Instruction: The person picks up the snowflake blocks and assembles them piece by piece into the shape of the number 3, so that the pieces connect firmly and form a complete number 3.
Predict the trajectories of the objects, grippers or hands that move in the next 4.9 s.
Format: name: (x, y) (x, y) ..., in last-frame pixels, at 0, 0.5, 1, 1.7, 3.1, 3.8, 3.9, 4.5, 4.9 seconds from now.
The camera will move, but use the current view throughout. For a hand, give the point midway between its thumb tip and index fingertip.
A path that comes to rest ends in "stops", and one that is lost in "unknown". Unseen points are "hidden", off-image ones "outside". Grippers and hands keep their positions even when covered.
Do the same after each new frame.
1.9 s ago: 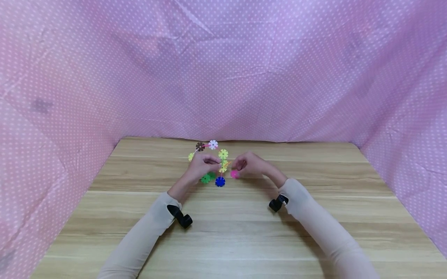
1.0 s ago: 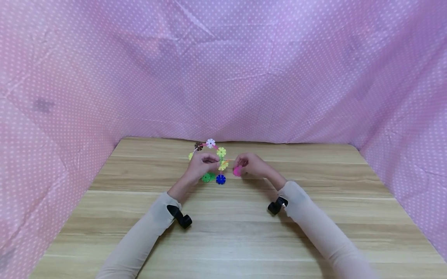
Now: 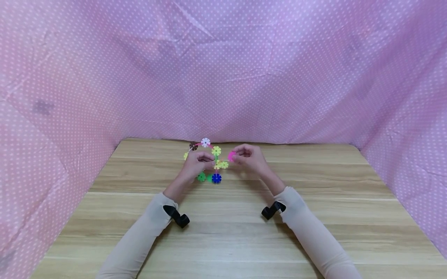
multicolored snowflake block chain: (207, 159) (208, 160) (209, 160) (211, 160) (209, 163) (198, 177) (197, 178) (195, 182) (193, 182)
pink snowflake block: (233, 157) (232, 156) (230, 157) (231, 159) (230, 157) (218, 164) (217, 164) (211, 165) (209, 164)
right hand: (232, 155) (232, 155) (230, 157) (230, 159) (230, 158) (217, 163) (216, 163) (216, 166) (213, 177)

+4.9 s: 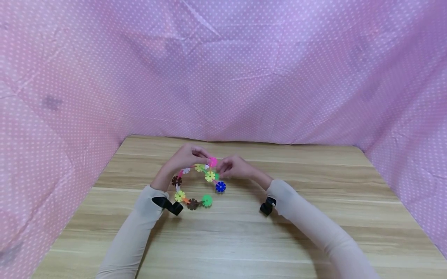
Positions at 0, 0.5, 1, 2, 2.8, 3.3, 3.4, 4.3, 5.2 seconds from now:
multicolored snowflake block chain: (197, 180) (196, 179) (197, 178) (204, 179) (204, 181) (202, 182) (202, 181) (203, 180) (212, 183)
pink snowflake block: (213, 163) (213, 162) (213, 160) (218, 160) (220, 164) (220, 165) (220, 165) (221, 165) (222, 162)
green snowflake block: (216, 175) (216, 175) (219, 175) (229, 158) (229, 160) (227, 161) (227, 161) (227, 162) (228, 157)
left hand: (208, 161) (208, 160) (209, 159) (212, 159) (216, 162) stops
right hand: (216, 175) (213, 179) (216, 177) (228, 160) (227, 160) (225, 161) (225, 161) (226, 162) (226, 157)

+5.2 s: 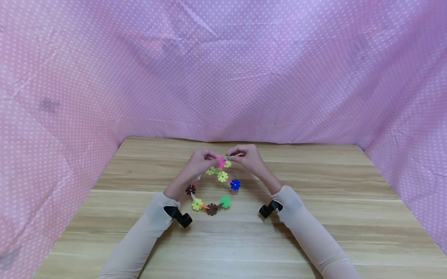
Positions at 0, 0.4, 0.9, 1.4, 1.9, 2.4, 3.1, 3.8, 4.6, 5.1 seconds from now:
yellow snowflake block: (228, 164) (228, 164) (228, 164) (228, 164) (227, 164) (230, 165) (234, 155) (234, 146) (232, 148) (231, 149)
left hand: (218, 162) (223, 165) (219, 163) (218, 163) (217, 161) (217, 160) (222, 153) stops
right hand: (225, 157) (225, 159) (224, 159) (228, 162) (225, 165) (227, 168) (233, 154) (233, 145) (231, 146) (230, 147)

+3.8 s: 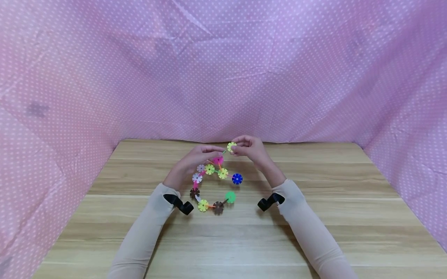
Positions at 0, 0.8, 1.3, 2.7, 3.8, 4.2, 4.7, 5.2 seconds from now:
multicolored snowflake block chain: (213, 181) (213, 182) (212, 184) (208, 183) (207, 184) (207, 183) (202, 182) (196, 182)
pink snowflake block: (219, 160) (219, 162) (219, 164) (217, 165) (218, 166) (217, 165) (211, 163) (201, 161)
green snowflake block: (224, 153) (224, 154) (224, 156) (223, 158) (223, 159) (221, 157) (216, 156) (206, 154)
yellow snowflake block: (231, 147) (229, 150) (228, 150) (227, 153) (226, 156) (226, 153) (221, 153) (211, 149)
left hand: (221, 153) (221, 154) (221, 156) (221, 158) (221, 159) (220, 156) (214, 156) (204, 153)
right hand: (230, 146) (227, 147) (226, 148) (227, 150) (225, 152) (225, 150) (222, 152) (217, 161)

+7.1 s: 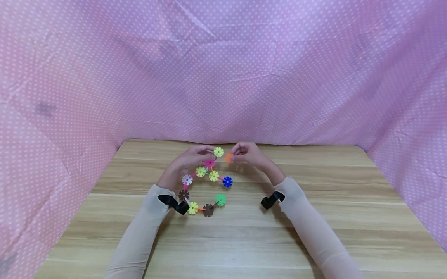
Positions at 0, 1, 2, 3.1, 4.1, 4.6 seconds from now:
multicolored snowflake block chain: (203, 184) (211, 187) (208, 191) (207, 192) (206, 193) (197, 191)
pink snowflake block: (210, 164) (213, 165) (211, 170) (210, 169) (208, 171) (198, 169)
green snowflake block: (214, 157) (217, 158) (215, 163) (215, 163) (213, 164) (202, 162)
yellow snowflake block: (219, 152) (220, 152) (218, 156) (219, 156) (217, 157) (207, 156)
orange snowflake block: (229, 158) (230, 150) (225, 154) (225, 155) (224, 156) (214, 154)
left hand: (213, 154) (216, 155) (216, 157) (217, 156) (215, 157) (204, 155)

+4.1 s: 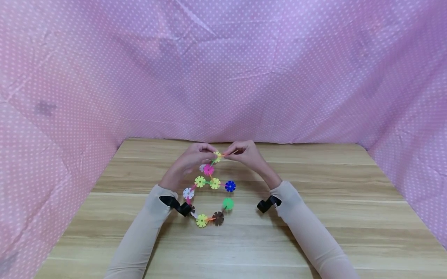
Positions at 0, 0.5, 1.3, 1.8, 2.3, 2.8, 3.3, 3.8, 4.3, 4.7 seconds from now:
multicolored snowflake block chain: (206, 192) (197, 190) (189, 189) (189, 189) (191, 189) (195, 188) stops
pink snowflake block: (208, 170) (198, 168) (192, 167) (193, 167) (196, 167) (200, 167) stops
green snowflake block: (213, 163) (202, 161) (198, 160) (199, 159) (202, 159) (206, 160) stops
yellow snowflake block: (217, 157) (207, 155) (202, 155) (203, 155) (206, 155) (210, 155) stops
orange snowflake block: (224, 155) (214, 153) (209, 153) (210, 153) (213, 153) (217, 155) stops
white snowflake block: (202, 167) (202, 167) (202, 167) (203, 168) (214, 170) (226, 158) (228, 154) stops
left hand: (215, 156) (204, 154) (199, 153) (200, 153) (203, 153) (208, 155) (210, 154) stops
right hand: (223, 156) (222, 156) (207, 168) (202, 171) (213, 172) (224, 158) (228, 152) stops

